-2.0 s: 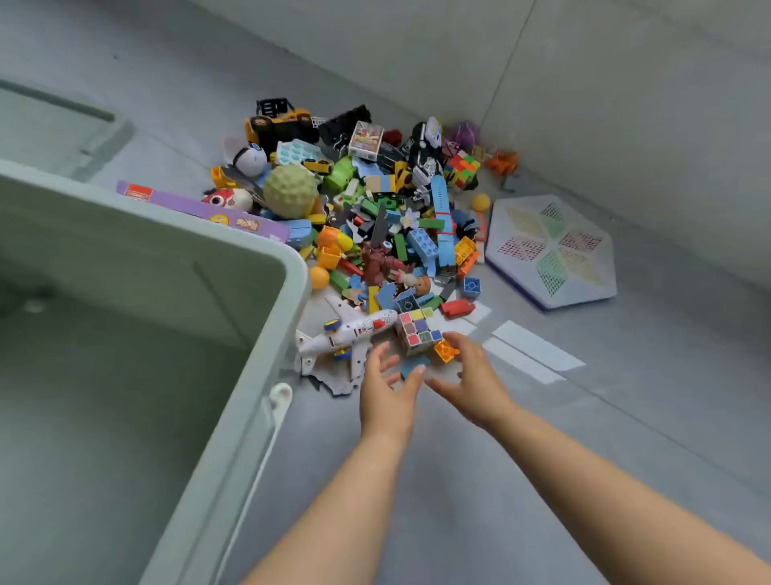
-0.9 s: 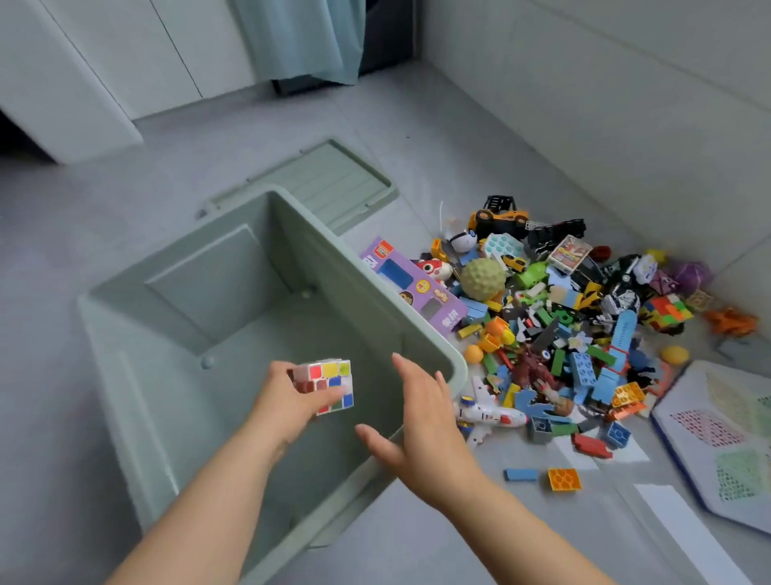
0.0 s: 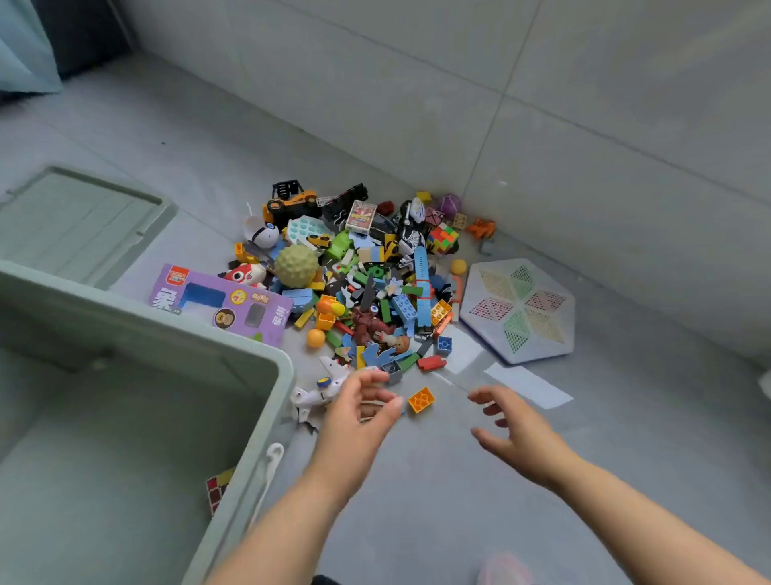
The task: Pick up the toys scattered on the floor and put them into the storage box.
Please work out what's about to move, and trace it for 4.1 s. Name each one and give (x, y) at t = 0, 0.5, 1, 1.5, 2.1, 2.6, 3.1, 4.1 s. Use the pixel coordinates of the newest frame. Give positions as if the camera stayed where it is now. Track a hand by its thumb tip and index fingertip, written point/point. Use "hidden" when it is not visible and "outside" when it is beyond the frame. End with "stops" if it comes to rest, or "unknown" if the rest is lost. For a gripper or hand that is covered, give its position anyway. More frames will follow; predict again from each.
small yellow-orange brick: (420, 400) (418, 404) (402, 383) (396, 396) (392, 393) hidden hidden hidden
small flat blue block: (393, 415) (398, 411) (398, 370) hidden hidden hidden hidden hidden
red toy piece: (431, 363) (431, 363) (431, 363) (430, 367) (400, 382) (385, 422) (381, 423) (150, 547)
square blue brick: (443, 345) (443, 345) (443, 345) (441, 347) (415, 377) (390, 397) (387, 398) hidden
left hand: (403, 400)/(396, 379) (405, 415)/(404, 397) (381, 357)/(403, 358) (373, 368)/(393, 367) (367, 374)/(389, 362) (361, 378)/(381, 374) (361, 374)/(373, 363) (177, 411)/(164, 404)
right hand: (469, 431)/(465, 399) (424, 407)/(408, 382) (405, 385)/(396, 356) (427, 369)/(428, 363) (397, 388)/(392, 369) (401, 369)/(393, 352) (398, 361)/(402, 350) (192, 393)/(163, 413)

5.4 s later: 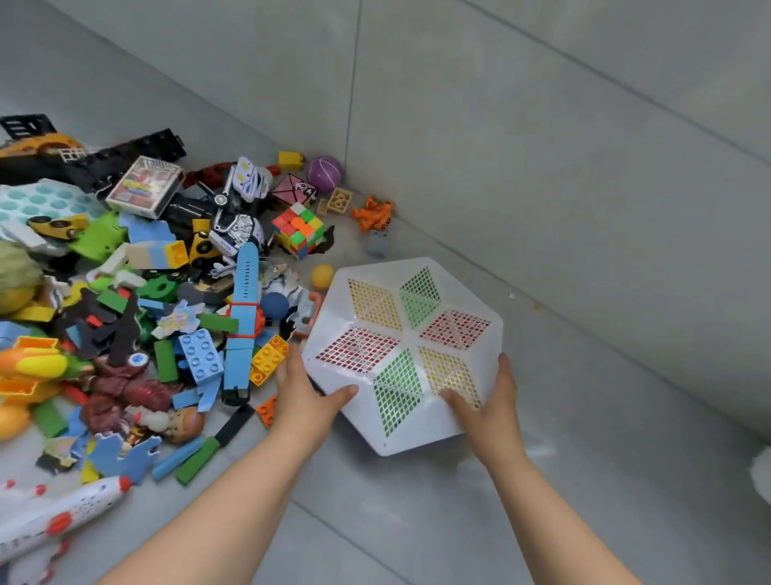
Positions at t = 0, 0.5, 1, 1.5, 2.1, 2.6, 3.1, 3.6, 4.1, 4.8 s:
hexagonal Chinese checkers board: (404, 353) hidden hidden outside outside stops
blue map puzzle piece: (123, 456) (123, 456) (123, 456) (123, 456) (123, 456) (123, 456) (136, 447) (56, 544) outside outside
small brown-haired doll: (172, 423) (172, 423) (172, 423) (172, 423) (172, 423) (156, 423) (139, 423) hidden hidden hidden
green rectangular block: (198, 460) (198, 460) (198, 460) (198, 460) (198, 460) (198, 460) (173, 473) (140, 490) (157, 522) (152, 521)
light blue rectangular block: (178, 457) (178, 457) (178, 457) (178, 457) (178, 457) (178, 457) (154, 472) (112, 533) outside (126, 532)

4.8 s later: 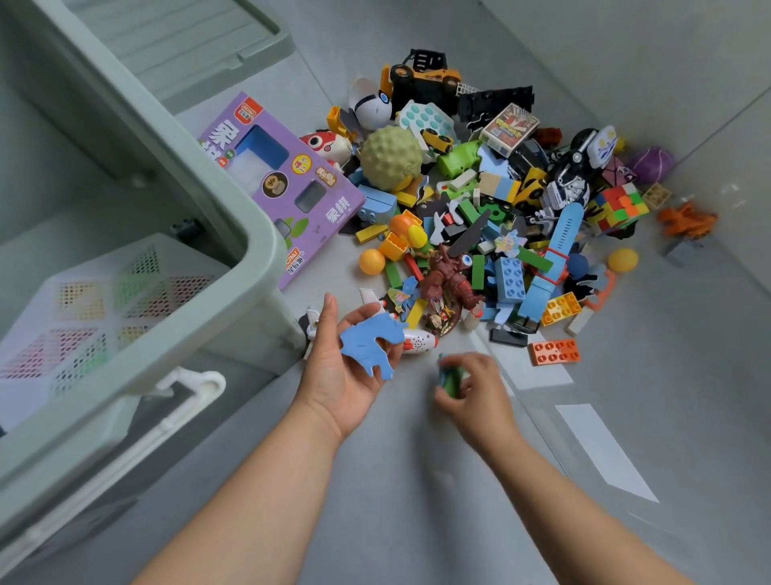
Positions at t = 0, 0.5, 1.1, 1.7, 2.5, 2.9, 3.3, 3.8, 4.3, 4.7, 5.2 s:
blue map puzzle piece: (371, 341) (238, 44) hidden hidden hidden hidden hidden hidden hidden hidden hidden
green rectangular block: (453, 381) (259, 202) hidden hidden hidden hidden hidden hidden hidden hidden hidden
light blue rectangular block: (442, 378) (184, 197) hidden hidden hidden hidden hidden hidden hidden hidden hidden
flat orange brick: (554, 352) (554, 352) (554, 352) (547, 354) (483, 374) (436, 378) (415, 381) (427, 361) (422, 364) (458, 334) hidden
long yellow brick: (560, 309) (560, 309) (560, 309) (560, 309) (558, 337) (461, 403) (442, 380) (455, 374) (451, 376) (484, 345) outside
black rectangular block: (508, 338) (508, 338) (508, 338) (508, 338) (508, 338) (508, 338) (492, 340) (428, 386) (425, 385) (464, 362) outside
long light blue brick: (510, 280) (510, 280) (510, 280) (510, 280) (510, 280) (510, 280) (510, 280) (510, 280) (515, 283) (539, 298) (59, 183)
blue and red toy watch: (552, 265) (552, 265) (552, 265) (552, 265) (552, 265) (552, 265) (552, 265) (552, 265) (552, 258) (577, 239) outside
left hand: (334, 293)/(379, 311) (163, 66)/(260, 41) outside (498, 332)/(521, 336) (455, 319)/(499, 327) (420, 344)/(455, 345) (393, 335)/(432, 336) (402, 329)/(441, 326) (399, 329)/(438, 326) (447, 292)/(466, 286) outside
right hand: (437, 383)/(433, 356) (191, 257)/(144, 63) outside (558, 365)/(556, 332) (568, 352)/(573, 332) (507, 353)/(503, 350) (485, 348)/(498, 337) (531, 329)/(565, 306) (513, 293)/(528, 272) (526, 315)/(565, 276) outside

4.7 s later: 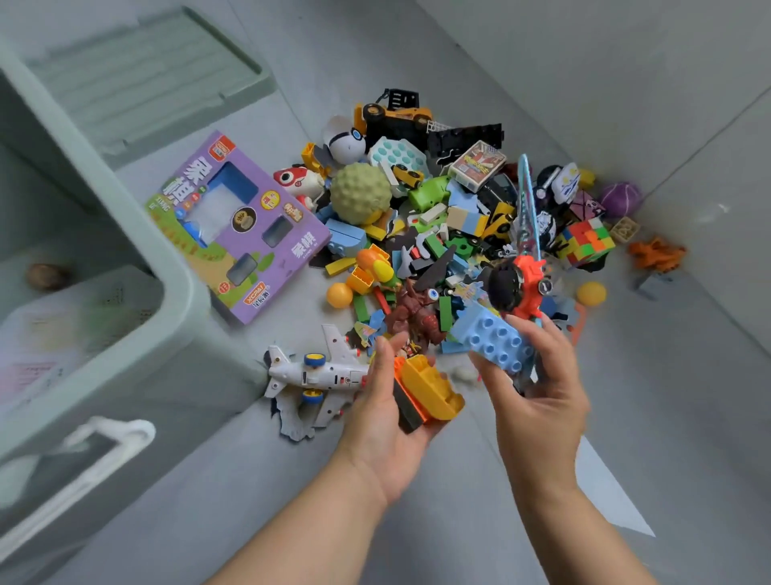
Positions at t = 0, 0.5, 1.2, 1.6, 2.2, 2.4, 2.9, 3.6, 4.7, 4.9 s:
long yellow brick: (431, 387) outside hidden hidden hidden hidden hidden hidden hidden hidden
black rectangular block: (406, 408) outside hidden hidden hidden hidden hidden hidden hidden hidden
long light blue brick: (492, 338) outside (9, 282) (17, 296) (17, 296) (17, 296) (17, 296) (17, 296) hidden hidden
blue and red toy watch: (524, 280) outside (61, 396) (61, 396) (61, 396) (61, 396) (61, 396) (61, 396) hidden hidden
white toy airplane: (323, 376) (323, 376) (323, 376) (323, 376) (379, 339) (397, 318) outside hidden hidden hidden
green rectangular block: hidden hidden hidden hidden (441, 375) (441, 375) (441, 375) (441, 375) (393, 384) (410, 407)
left hand: (387, 335)/(416, 326) outside outside (319, 381)/(366, 411) (362, 377)/(338, 355) (422, 347)/(399, 307) outside unknown
right hand: (472, 358)/(501, 322) outside outside (401, 409)/(399, 390) (393, 391)/(400, 367) (396, 404)/(416, 366) outside (417, 383)/(414, 376) (471, 357)/(491, 306) (487, 365)/(484, 324)

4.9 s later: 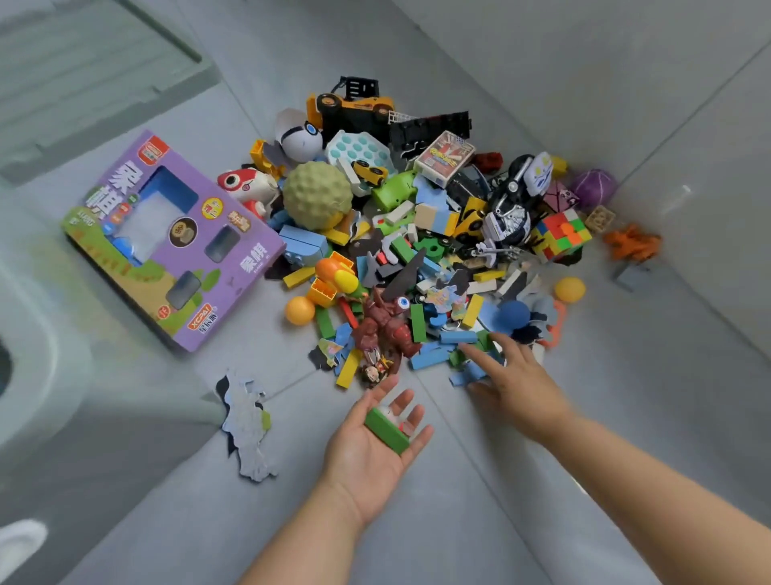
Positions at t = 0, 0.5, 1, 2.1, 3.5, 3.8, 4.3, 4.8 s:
green rectangular block: (387, 431) (460, 435) (403, 417) (425, 410) (388, 433) (392, 431) (212, 473) outside
green rectangular block: (465, 358) (465, 358) (465, 358) (406, 369) (368, 397) (371, 395) (144, 446) outside
blue puzzle piece with dark back: (467, 375) (478, 388) (478, 388) hidden (382, 395) (384, 396) (298, 422) (170, 461)
pair of light blue blocks: (430, 356) (430, 356) (430, 356) (430, 356) (430, 356) (422, 370) (376, 342) outside
left hand: (381, 385)/(401, 377) (450, 408)/(467, 399) (365, 368)/(408, 373) (386, 347)/(419, 340) (361, 370)/(381, 356) (357, 369)/(381, 356) (349, 315)/(393, 301) outside
right hand: (467, 377)/(461, 332) (539, 467)/(561, 409) (472, 405)/(479, 335) (427, 379)/(430, 350) (441, 366)/(440, 348) (421, 375)/(420, 344) (375, 375)/(368, 313) outside

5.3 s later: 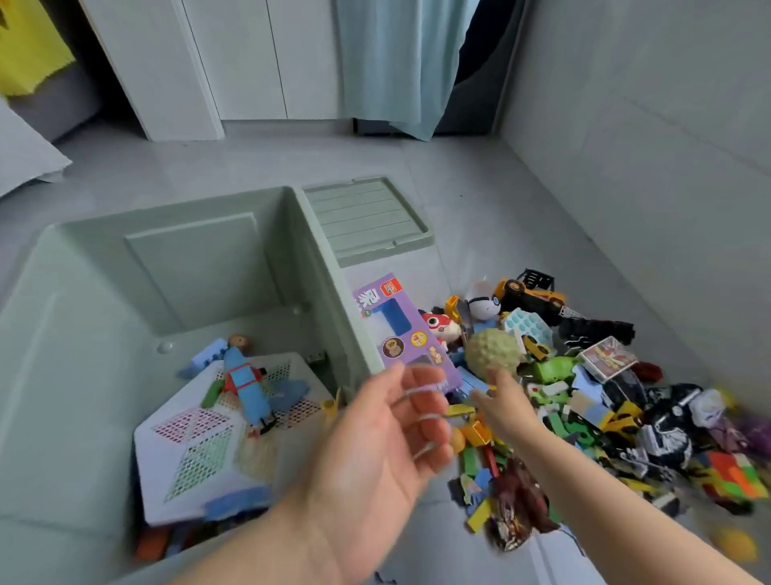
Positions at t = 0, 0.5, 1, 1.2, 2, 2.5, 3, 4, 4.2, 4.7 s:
purple chess game box: (404, 334) (392, 350) (601, 327) (585, 301) hidden hidden hidden hidden hidden hidden
blue ball: (665, 541) (665, 541) (665, 541) (665, 541) (665, 541) (665, 541) (660, 538) (603, 583) (596, 563) hidden
small black puzzle piece: (679, 571) (679, 571) (679, 571) (679, 571) (679, 571) (679, 571) (674, 566) outside (617, 580) (609, 562)
pale blue toy with orange handle: (710, 569) (710, 569) (710, 569) (710, 569) (710, 569) (710, 569) (693, 564) (661, 556) (679, 543) outside
left hand: (411, 372)/(455, 384) (465, 429)/(502, 438) (515, 373)/(443, 329) (516, 352)/(439, 298) unknown
right hand: (470, 389)/(484, 371) (423, 373)/(428, 378) (670, 389)/(644, 378) (762, 405)/(652, 343) (547, 563)/(537, 557) outside (653, 558)/(664, 528) (638, 559)/(667, 532) (655, 550)/(678, 505) outside/(649, 556)

